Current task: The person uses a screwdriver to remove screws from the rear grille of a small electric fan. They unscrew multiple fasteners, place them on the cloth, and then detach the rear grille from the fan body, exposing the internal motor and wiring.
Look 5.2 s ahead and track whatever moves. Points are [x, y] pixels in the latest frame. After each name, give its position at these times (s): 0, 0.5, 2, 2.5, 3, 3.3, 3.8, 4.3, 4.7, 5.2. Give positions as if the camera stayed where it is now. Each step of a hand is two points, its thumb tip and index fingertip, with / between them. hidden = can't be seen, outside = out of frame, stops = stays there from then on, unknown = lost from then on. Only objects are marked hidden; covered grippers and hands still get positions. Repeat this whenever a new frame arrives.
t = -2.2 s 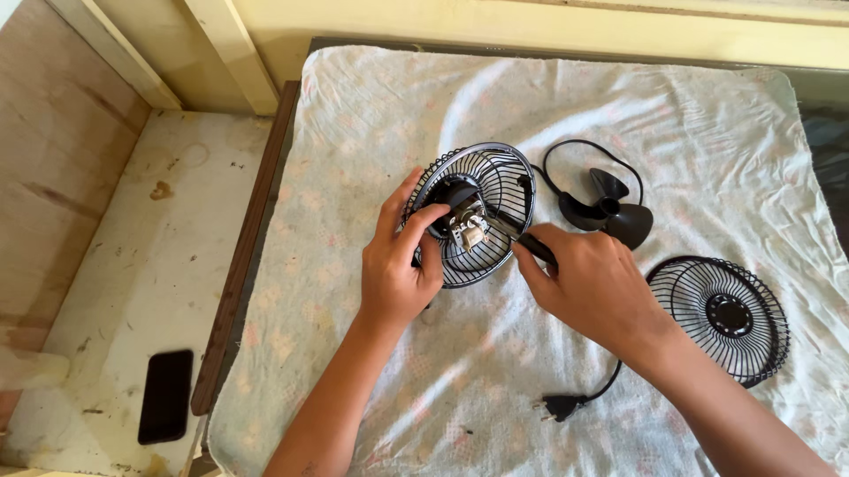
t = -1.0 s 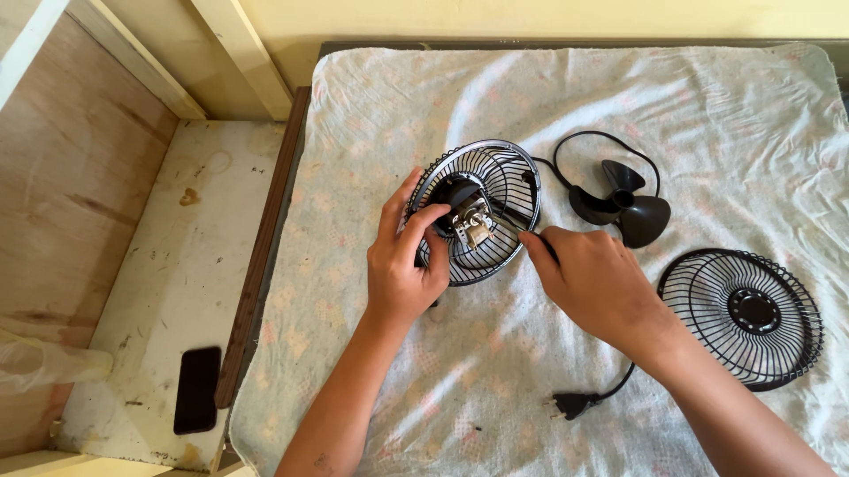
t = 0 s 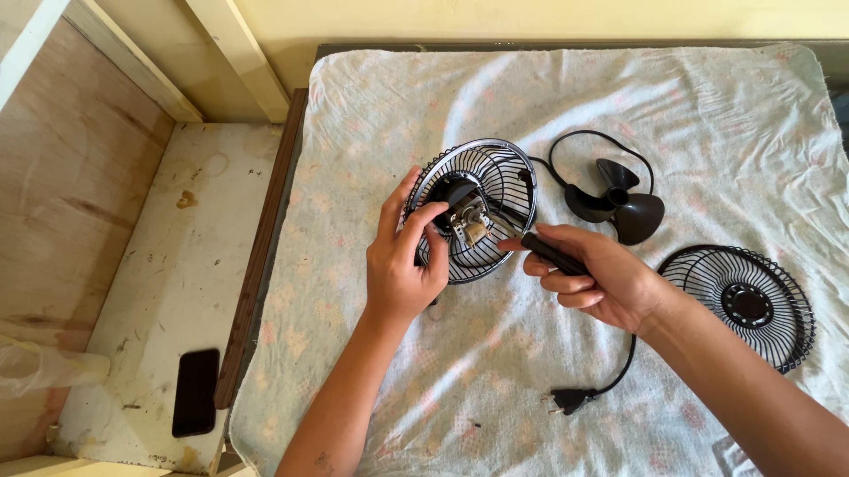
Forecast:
right hand: [545, 227]/[505, 249] [520, 254]/[523, 231] [540, 251]/[514, 241] [545, 250]/[519, 239] [535, 246]/[519, 233] [516, 245]/[517, 222] [519, 240]/[523, 242] [507, 261]/[508, 235] [541, 220]/[506, 234] [524, 250]/[523, 234]

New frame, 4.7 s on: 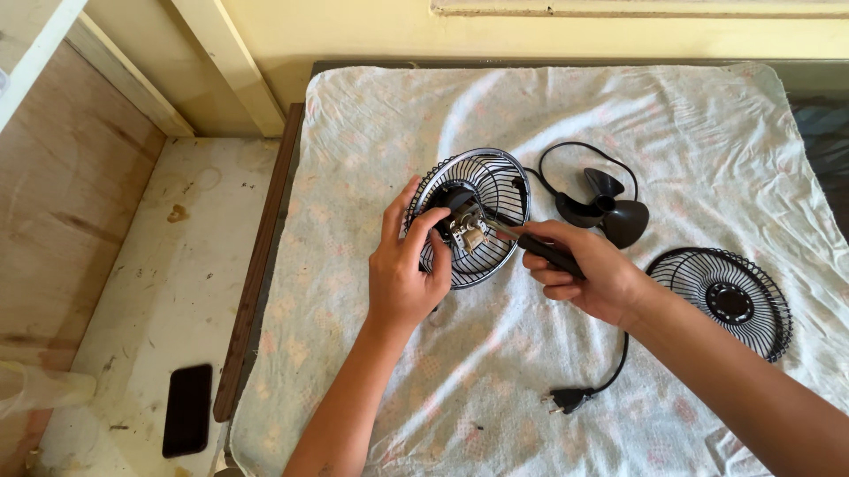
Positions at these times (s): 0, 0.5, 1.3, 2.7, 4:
right hand: [536, 226]/[503, 239] [521, 254]/[519, 240] [534, 239]/[503, 256] [529, 243]/[505, 260] [530, 262]/[525, 232]

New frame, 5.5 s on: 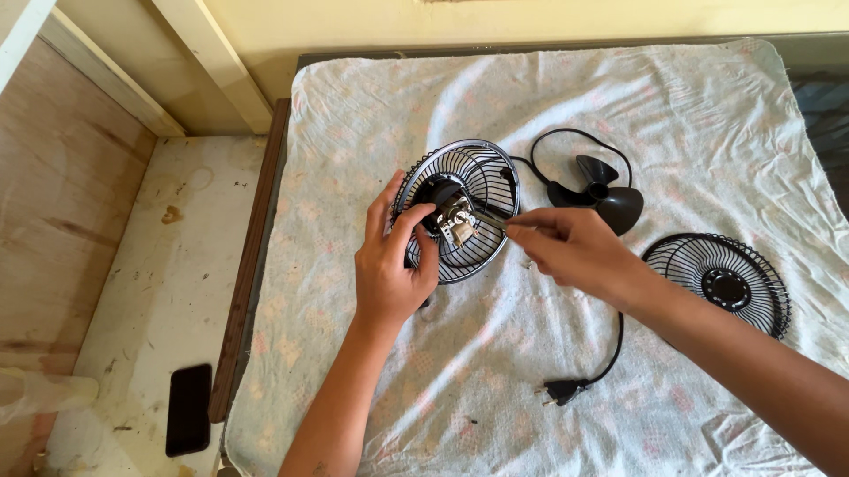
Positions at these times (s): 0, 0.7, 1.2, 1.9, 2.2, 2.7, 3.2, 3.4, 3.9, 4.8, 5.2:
right hand: [514, 232]/[506, 230] [513, 247]/[535, 248] [531, 228]/[507, 251] [518, 254]/[512, 223] [515, 234]/[514, 223] [518, 242]/[524, 241] [506, 238]/[531, 234] [509, 237]/[535, 244] [506, 243]/[531, 243] [512, 252]/[504, 222] [520, 218]/[518, 221]

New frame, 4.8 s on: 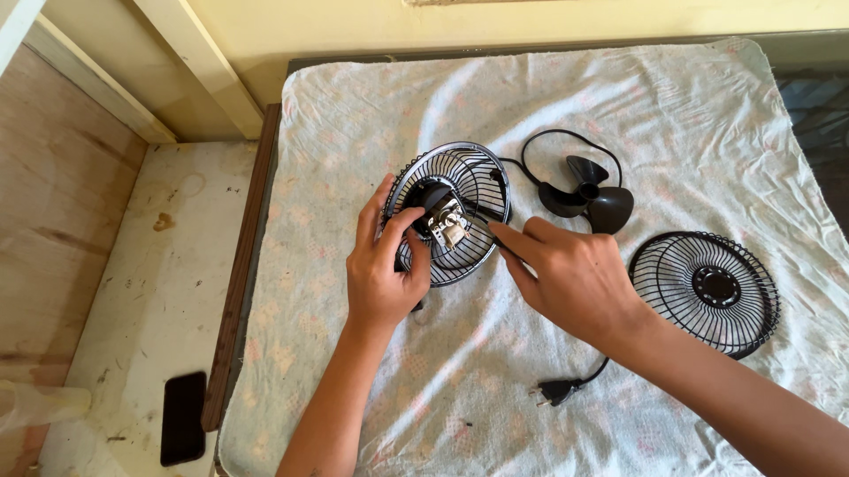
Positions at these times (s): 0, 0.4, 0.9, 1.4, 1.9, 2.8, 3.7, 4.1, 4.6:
right hand: [504, 255]/[496, 225] [511, 221]/[510, 224] [504, 249]/[500, 223] [503, 237]/[515, 235] [501, 235]/[514, 246] [510, 234]/[482, 236] [512, 252]/[500, 223] [513, 242]/[512, 224] [497, 246]/[516, 239]

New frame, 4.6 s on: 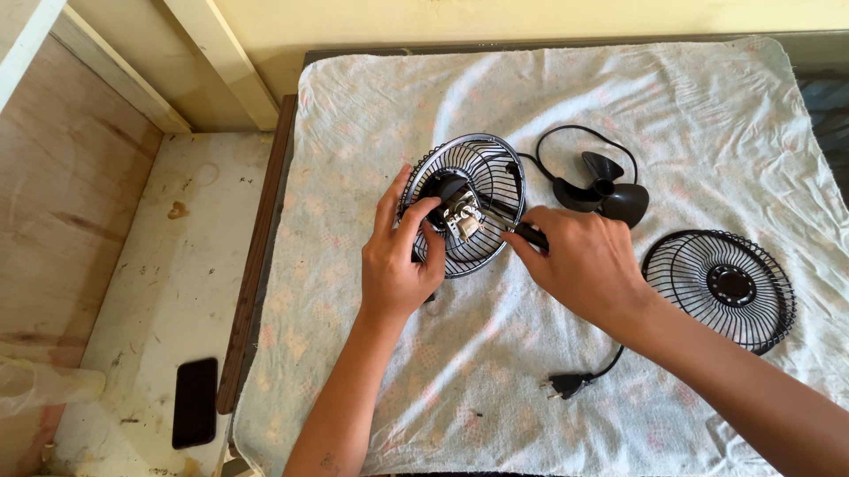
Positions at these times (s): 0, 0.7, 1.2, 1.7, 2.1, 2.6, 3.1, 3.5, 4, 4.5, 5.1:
black-handled screwdriver: [525, 232] [528, 233] [534, 232] [520, 218] [512, 219] stops
right hand: [509, 239]/[529, 232] [515, 240]/[541, 231] [531, 237]/[544, 224] [485, 218]/[495, 209] [478, 211]/[484, 207] [479, 216]/[483, 210] [479, 209]/[482, 213] [479, 214]/[488, 212] [476, 213]/[482, 213] stops

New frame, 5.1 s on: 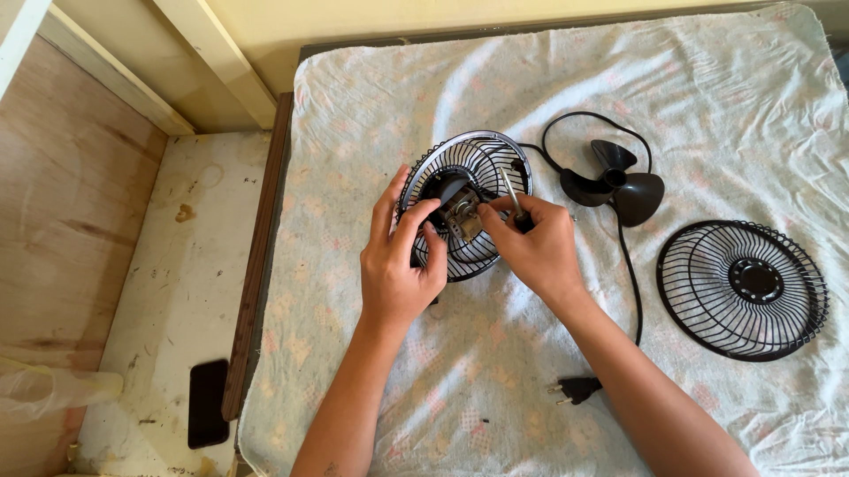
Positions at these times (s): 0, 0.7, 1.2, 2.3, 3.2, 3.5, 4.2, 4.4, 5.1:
small black fan body with wire grille and motor: [466, 207] [467, 205] [466, 206] [464, 209] [452, 210] [445, 203] [458, 222] [457, 223] [439, 228]
black-handled screwdriver: [523, 219] [528, 221] [574, 238] [577, 226] [543, 233] [547, 233] [544, 239] [559, 237] [537, 252]
small metal screw: [478, 205] [483, 211] [538, 258] [542, 249] hidden hidden hidden hidden hidden
left hand: [426, 223]/[431, 197] [429, 223]/[433, 198] [429, 223]/[434, 197] [427, 223]/[428, 194] [386, 227]/[399, 188] [398, 227]/[392, 192] [484, 270]/[420, 232] [445, 240]/[420, 236] [459, 292]/[396, 168]
right hand: [486, 211]/[489, 214] [489, 218]/[492, 212] [544, 257]/[541, 251] [549, 236]/[560, 232] [510, 230]/[505, 217] [508, 223]/[504, 203] [509, 223]/[501, 198] [508, 232]/[513, 207] [493, 303]/[489, 233]

